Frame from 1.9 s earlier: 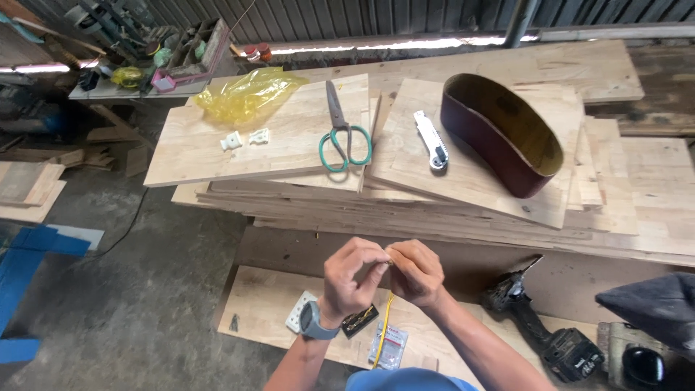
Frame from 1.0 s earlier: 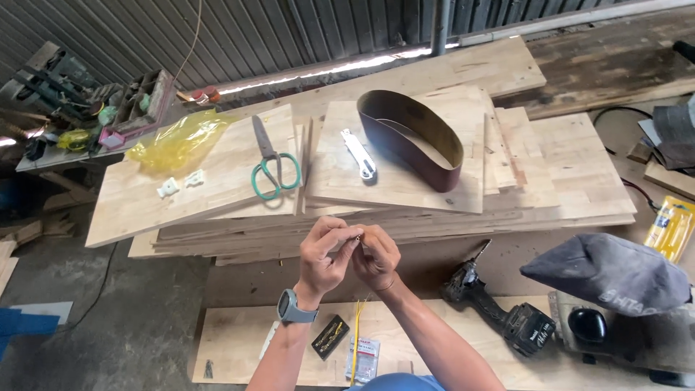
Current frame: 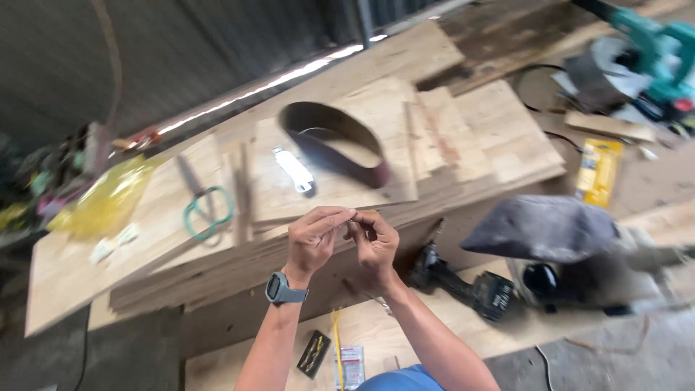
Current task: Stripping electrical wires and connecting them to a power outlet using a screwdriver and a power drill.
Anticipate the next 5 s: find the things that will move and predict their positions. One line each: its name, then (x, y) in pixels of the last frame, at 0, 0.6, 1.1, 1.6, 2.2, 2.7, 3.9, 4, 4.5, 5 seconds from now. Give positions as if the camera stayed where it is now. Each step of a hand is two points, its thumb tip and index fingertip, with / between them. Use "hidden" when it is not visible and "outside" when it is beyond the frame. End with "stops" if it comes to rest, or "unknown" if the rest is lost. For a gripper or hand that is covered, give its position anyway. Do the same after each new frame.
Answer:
small brass plug pin: (352, 218) (417, 225) (413, 226) (380, 222) (308, 196) (305, 191) (309, 190) (311, 193) stops
purple-handled screwdriver: (380, 302) (380, 302) (380, 302) (380, 302) (396, 303) (362, 244) (362, 242) (362, 242) (364, 244) (363, 252)
left hand: (346, 216)/(355, 216) (414, 220)/(422, 222) (407, 224)/(416, 230) (379, 219)/(384, 214) (307, 197)/(310, 194) (299, 190)/(301, 188) (307, 191)/(310, 189) (308, 190)/(310, 189) (309, 194)/(312, 193) (314, 196)/(317, 196)
right hand: (350, 221)/(349, 220) (411, 224)/(411, 227) (408, 227)/(405, 228) (396, 258)/(390, 243) (411, 319)/(416, 316) (382, 269)/(382, 249) (379, 264)/(383, 244) (380, 264)/(383, 243) (383, 265)/(380, 253) (373, 269)/(375, 254)

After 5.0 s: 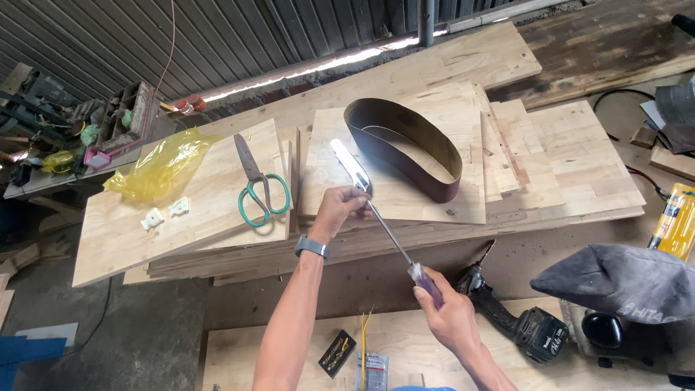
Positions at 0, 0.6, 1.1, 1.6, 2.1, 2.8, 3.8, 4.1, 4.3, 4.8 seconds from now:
purple-handled screwdriver: (414, 268) (433, 242) (395, 194) (392, 193) (389, 197) (384, 195) (369, 193) (370, 192) (361, 195) (329, 179)
right hand: (421, 288)/(422, 271) (452, 254)/(462, 244) (422, 176)/(442, 170) (421, 176)/(438, 168) (415, 177)/(432, 168) (413, 174)/(430, 167) (398, 177)/(416, 167) (399, 174)/(417, 165) (387, 185)/(396, 170) (355, 177)/(344, 158)

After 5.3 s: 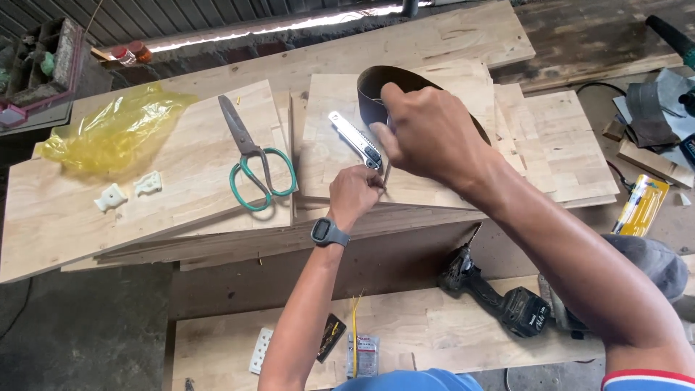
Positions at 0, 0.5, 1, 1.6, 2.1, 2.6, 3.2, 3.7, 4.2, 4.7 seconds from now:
small brass plug pin: (381, 187) (380, 189) hidden hidden (381, 189) (380, 188) (376, 187) (372, 240) (377, 253) (383, 261)
purple-handled screwdriver: (389, 136) hidden hidden hidden hidden hidden (434, 151) (439, 235) (409, 284) (410, 307)
left hand: (379, 191)/(384, 186) (379, 193)/(382, 190) (379, 193)/(384, 190) (376, 193)/(375, 194) (380, 192)/(384, 188) (380, 192)/(385, 187) (374, 191)/(378, 189) (373, 238)/(372, 239) (377, 253)/(377, 253) (383, 257)/(382, 259)
right hand: (379, 138)/(392, 124) (384, 164)/(376, 155) (377, 163)/(377, 154) (369, 152)/(389, 138) (386, 162)/(387, 140) (381, 156)/(386, 144) (457, 163)/(472, 150) (458, 263)/(460, 254) (420, 319)/(409, 291) (419, 328)/(417, 312)

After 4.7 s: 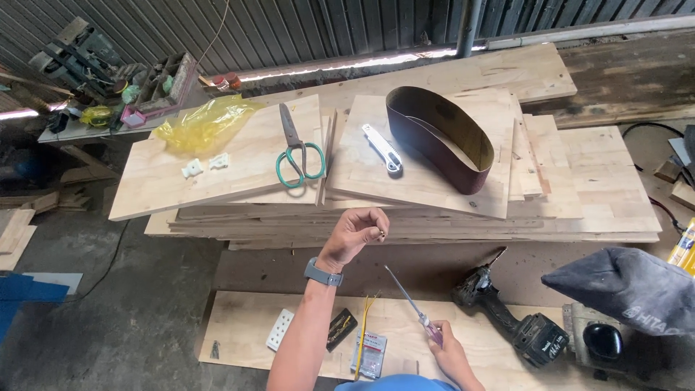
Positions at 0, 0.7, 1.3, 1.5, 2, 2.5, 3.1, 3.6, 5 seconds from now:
small brass plug pin: (382, 235) (386, 242) (400, 254) (397, 255) (396, 252) (400, 249) (377, 251) (324, 230) (316, 221)
purple-handled screwdriver: (424, 319) (425, 316) (391, 248) (389, 248) (391, 249) (375, 245) (365, 243) (379, 309) (370, 303)
black cordless drill: (502, 317) (502, 317) (502, 317) (502, 317) (502, 317) (502, 317) (502, 317) (502, 317) (483, 291)
left hand: (382, 230)/(382, 235) (387, 238)/(388, 242) (401, 246)/(404, 249) (397, 248)/(405, 240) (397, 243)/(404, 233) (403, 241)/(412, 247) (366, 236)/(378, 244) (319, 220)/(327, 235) (317, 209)/(318, 229)
right hand: (430, 342)/(431, 326) (419, 337)/(436, 333) (407, 260)/(406, 252) (399, 260)/(399, 253) (396, 254)/(396, 253) (404, 249)/(403, 252) (378, 251)/(378, 252) (417, 312)/(420, 305) (476, 312)/(501, 273)

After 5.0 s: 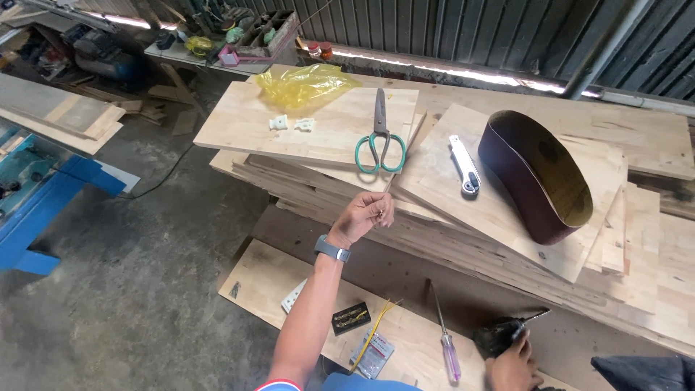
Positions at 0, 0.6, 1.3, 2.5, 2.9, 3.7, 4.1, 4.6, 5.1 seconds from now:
small brass plug pin: (380, 213) (393, 214) (388, 222) (392, 224) (397, 224) (397, 229) (400, 231) (405, 235) (382, 229)
black cordless drill: (508, 342) (462, 348) (410, 298) (398, 277) (400, 279) (401, 282) (403, 284) (409, 286) (459, 317)
left hand: (386, 202)/(379, 221) (397, 201)/(389, 218) (394, 216)/(389, 228) (398, 215)/(396, 223) (404, 216)/(402, 224) (400, 223)/(402, 228) (405, 226)/(404, 232) (409, 226)/(408, 233) (381, 218)/(383, 231)
right hand: (491, 360)/(532, 332) (441, 349)/(480, 293) (408, 289)/(408, 264) (394, 262)/(385, 269) (401, 260)/(389, 266) (393, 263)/(386, 270) (399, 267)/(388, 272) (408, 269)/(394, 275) (446, 302)/(469, 263)

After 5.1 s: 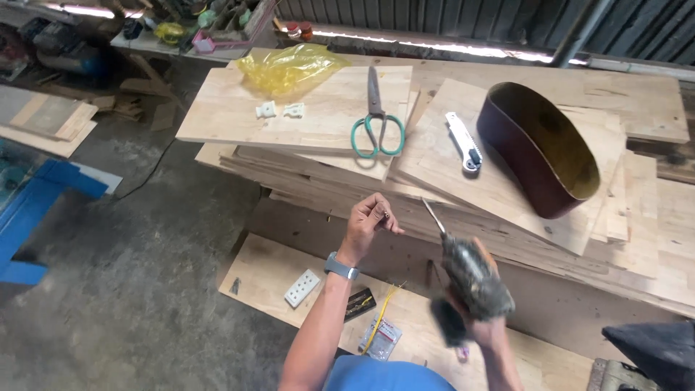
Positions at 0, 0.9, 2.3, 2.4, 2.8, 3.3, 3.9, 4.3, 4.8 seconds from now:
small brass plug pin: (386, 216) (340, 308) (355, 274) (355, 274) (354, 271) (358, 259) (362, 257) (360, 253) (368, 251)
black cordless drill: (469, 299) (532, 364) (502, 358) stops
yellow electrical wire: (379, 320) (379, 320) (391, 291) (390, 287) (393, 281) (390, 270) (390, 261) (393, 260) (401, 256)
left hand: (384, 205)/(387, 217) (334, 299)/(337, 296) (350, 265)/(353, 275) (351, 265)/(352, 275) (351, 265)/(352, 272) (358, 251)/(358, 261) (361, 245)/(362, 259) (361, 244)/(363, 257) (366, 242)/(367, 254)
right hand: (455, 285)/(475, 243) (503, 362)/(496, 304) (371, 284)/(374, 296) (369, 282)/(374, 295) (371, 279)/(375, 289) (364, 266)/(363, 273) (370, 259)/(369, 266) (370, 256)/(369, 256) (380, 256)/(379, 257)

